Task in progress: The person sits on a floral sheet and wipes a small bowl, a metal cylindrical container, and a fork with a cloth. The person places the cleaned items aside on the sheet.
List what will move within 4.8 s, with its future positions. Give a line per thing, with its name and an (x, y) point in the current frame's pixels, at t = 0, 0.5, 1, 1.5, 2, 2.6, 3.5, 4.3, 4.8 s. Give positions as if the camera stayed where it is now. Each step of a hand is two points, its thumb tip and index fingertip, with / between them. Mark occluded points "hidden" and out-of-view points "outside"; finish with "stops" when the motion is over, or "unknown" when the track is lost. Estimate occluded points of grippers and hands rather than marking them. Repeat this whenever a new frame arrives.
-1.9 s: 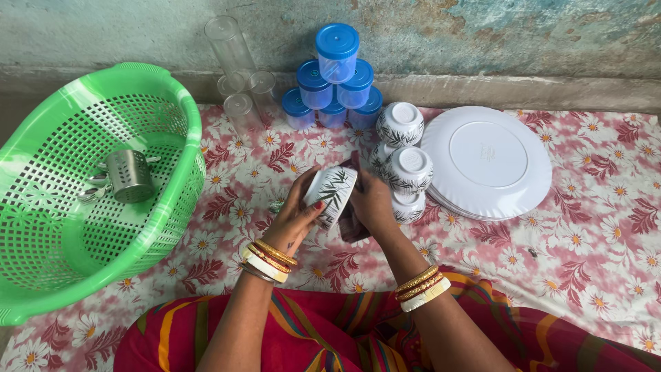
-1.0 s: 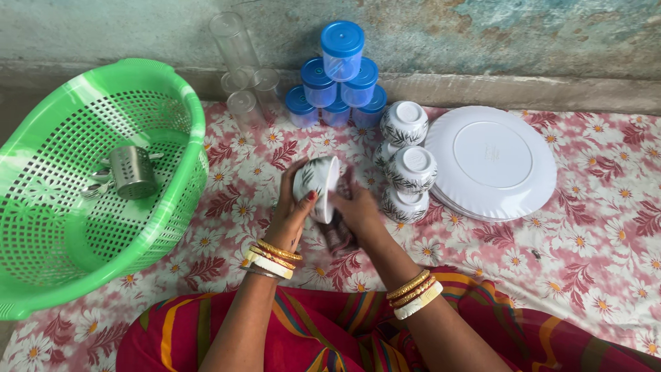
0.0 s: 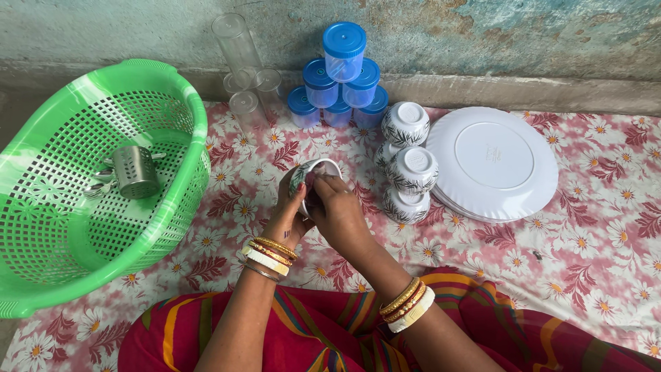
white bowl with leaf pattern: (313, 183) (320, 190) (278, 173) (320, 187) (359, 154) (405, 126) stops
maroon checked cloth: (319, 191) (340, 224) (344, 206) (329, 233) (327, 220) (327, 220) (312, 216) stops
perforated steel cylindrical container: (135, 172) (135, 172) (135, 172) (135, 172) (135, 172) (135, 172) (135, 172) (137, 167) (96, 129)
left hand: (299, 185)/(300, 167) (329, 208)/(315, 168) (247, 176)/(261, 166) (284, 181)/(306, 177) (297, 183)/(302, 177) (309, 189)/(304, 178) (259, 170)/(252, 155) (158, 167)/(117, 156) (100, 132)/(44, 133)
right hand: (313, 205)/(310, 179) (330, 196)/(323, 185) (348, 189)/(348, 181) (352, 177)/(329, 179) (361, 155)/(372, 132) (399, 142)/(414, 103) (309, 227)/(306, 192) (320, 216)/(311, 208) (322, 218)/(313, 210)

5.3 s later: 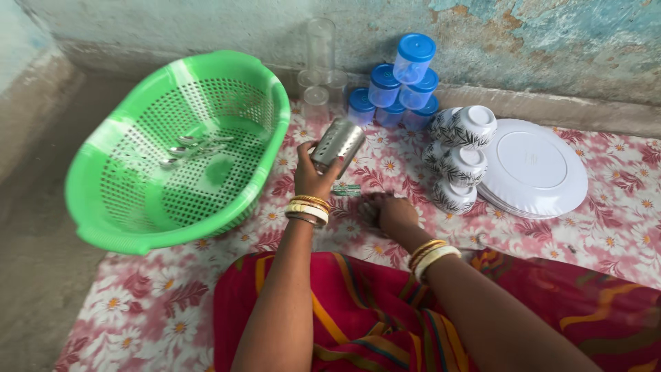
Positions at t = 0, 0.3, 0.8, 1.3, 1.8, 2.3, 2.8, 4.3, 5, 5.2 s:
maroon checked cloth: (372, 210) (399, 201) (403, 175) (363, 174) (354, 154) (371, 126) (358, 134) (350, 151) (345, 158) (364, 143)
perforated steel cylindrical container: (338, 147) (315, 169) (343, 185) (332, 177) (337, 170) (346, 157) (346, 159) (345, 153) (343, 155) (345, 159)
left hand: (337, 160)/(313, 144) (316, 174)/(289, 170) (335, 189)/(320, 175) (319, 161)/(320, 162) (329, 153)/(333, 155) (339, 155)/(332, 148) (331, 155)/(343, 163) (324, 153)/(343, 161) (322, 153)/(342, 164) (328, 153)/(347, 171)
right hand: (381, 209)/(377, 206) (397, 196)/(399, 184) (405, 165)/(408, 154) (378, 174)/(372, 163) (351, 176)/(368, 148) (368, 140)/(382, 116) (362, 149)/(361, 127) (354, 168)/(351, 148) (352, 176)/(348, 155) (367, 155)/(371, 132)

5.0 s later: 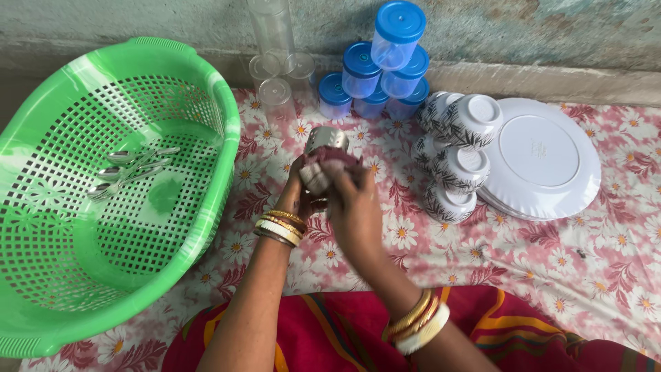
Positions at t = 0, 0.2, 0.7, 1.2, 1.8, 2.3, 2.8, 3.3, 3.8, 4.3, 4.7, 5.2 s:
maroon checked cloth: (326, 169) (351, 146) (332, 160) (324, 178) (323, 178) (336, 165) (349, 146) (341, 144) (324, 151) (317, 169) (340, 156) (352, 139)
perforated steel cylindrical container: (325, 155) (328, 161) (323, 154) (324, 158) (323, 162) (323, 165) (329, 165) (321, 157) (315, 154) (308, 150) (312, 153) (325, 157)
left hand: (297, 157)/(324, 167) (304, 157)/(332, 176) (299, 157)/(324, 164) (300, 157)/(324, 159) (297, 155)/(328, 162) (301, 159)/(330, 163) (311, 160)/(330, 162) (296, 154)/(323, 156) (292, 157)/(317, 155) (286, 150)/(310, 145) (287, 153)/(318, 152) (304, 158)/(330, 162)
right hand: (337, 195)/(330, 169) (356, 162)/(360, 132) (343, 187)/(340, 158) (333, 206)/(323, 178) (333, 207)/(322, 176) (346, 196)/(343, 167) (358, 161)/(362, 133) (350, 164)/(355, 134) (331, 175)/(324, 148) (323, 193)/(318, 166) (345, 169)/(352, 141) (357, 153)/(365, 124)

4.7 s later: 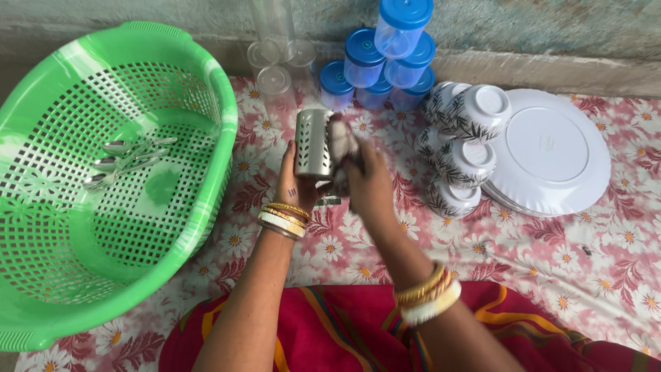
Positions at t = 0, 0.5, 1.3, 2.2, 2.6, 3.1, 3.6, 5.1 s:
maroon checked cloth: (342, 148) (355, 130) (338, 155) (328, 153) (355, 143) (356, 137) (340, 145) (364, 149)
perforated steel cylindrical container: (314, 144) (327, 148) (314, 142) (318, 140) (335, 156) (337, 156) (327, 154) (336, 161)
left hand: (288, 144)/(319, 144) (305, 149)/(332, 153) (289, 144)/(319, 146) (294, 145)/(318, 147) (314, 153)/(334, 161) (316, 150)/(340, 162) (306, 147)/(332, 153) (316, 152)/(338, 155)
right hand: (347, 161)/(355, 132) (359, 145)/(368, 115) (345, 172)/(351, 144) (333, 184)/(315, 149) (362, 170)/(356, 134) (365, 156)/(358, 121) (352, 169)/(341, 142) (375, 158)/(372, 124)

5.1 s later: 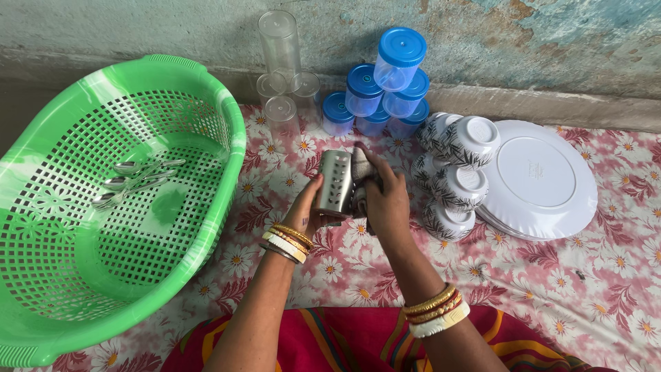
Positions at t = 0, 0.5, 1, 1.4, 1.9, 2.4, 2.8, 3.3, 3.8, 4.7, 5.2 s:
maroon checked cloth: (362, 173) (339, 172) (329, 195) (352, 178) (338, 174) (326, 194) (351, 191) (345, 169) (325, 198) (339, 172) (337, 217)
perforated steel cylindrical container: (335, 183) (325, 181) (321, 180) (326, 183) (322, 184) (317, 178) (323, 182) (328, 185) (320, 179) (321, 185) (307, 182)
left hand: (316, 175)/(337, 178) (305, 171)/(325, 172) (292, 170)/(317, 167) (299, 171)/(325, 170) (311, 172)/(322, 165) (304, 170)/(311, 169) (301, 170)/(326, 170) (308, 167)/(323, 157) (304, 170)/(314, 162) (298, 171)/(324, 170) (283, 170)/(309, 168)
right hand: (372, 181)/(369, 150) (345, 195)/(335, 168) (339, 221)/(328, 195) (364, 194)/(358, 163) (349, 201)/(336, 173) (335, 219)/(318, 192) (358, 195)/(354, 165) (349, 194)/(343, 166) (333, 226)/(317, 198) (351, 193)/(337, 164) (351, 224)/(334, 195)

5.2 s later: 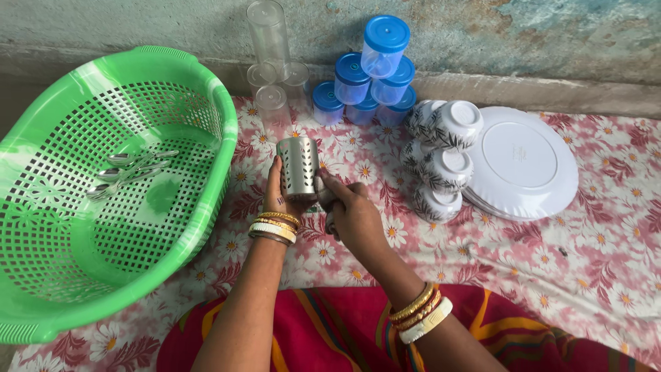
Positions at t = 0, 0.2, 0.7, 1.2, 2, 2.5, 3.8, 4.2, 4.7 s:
maroon checked cloth: (327, 199) (322, 194) (306, 198) (316, 200) (348, 185) (362, 174) (353, 177) (377, 172) (361, 178)
perforated steel cylindrical container: (299, 168) (300, 171) (297, 179) (296, 189) (326, 197) (337, 189) (329, 178) (343, 180) (330, 182)
left hand: (275, 157)/(300, 154) (279, 158)/(303, 159) (279, 171)/(295, 160) (275, 184)/(281, 172) (318, 188)/(323, 182) (333, 192)/(334, 186) (322, 190)/(328, 191) (325, 193)/(338, 194) (309, 191)/(331, 198)
right hand: (340, 206)/(324, 178) (336, 203)/(320, 176) (330, 207)/(300, 182) (329, 196)/(299, 170) (363, 198)/(347, 168) (368, 189)/(375, 164) (359, 195)/(361, 168) (380, 183)/(381, 157) (372, 197)/(368, 166)

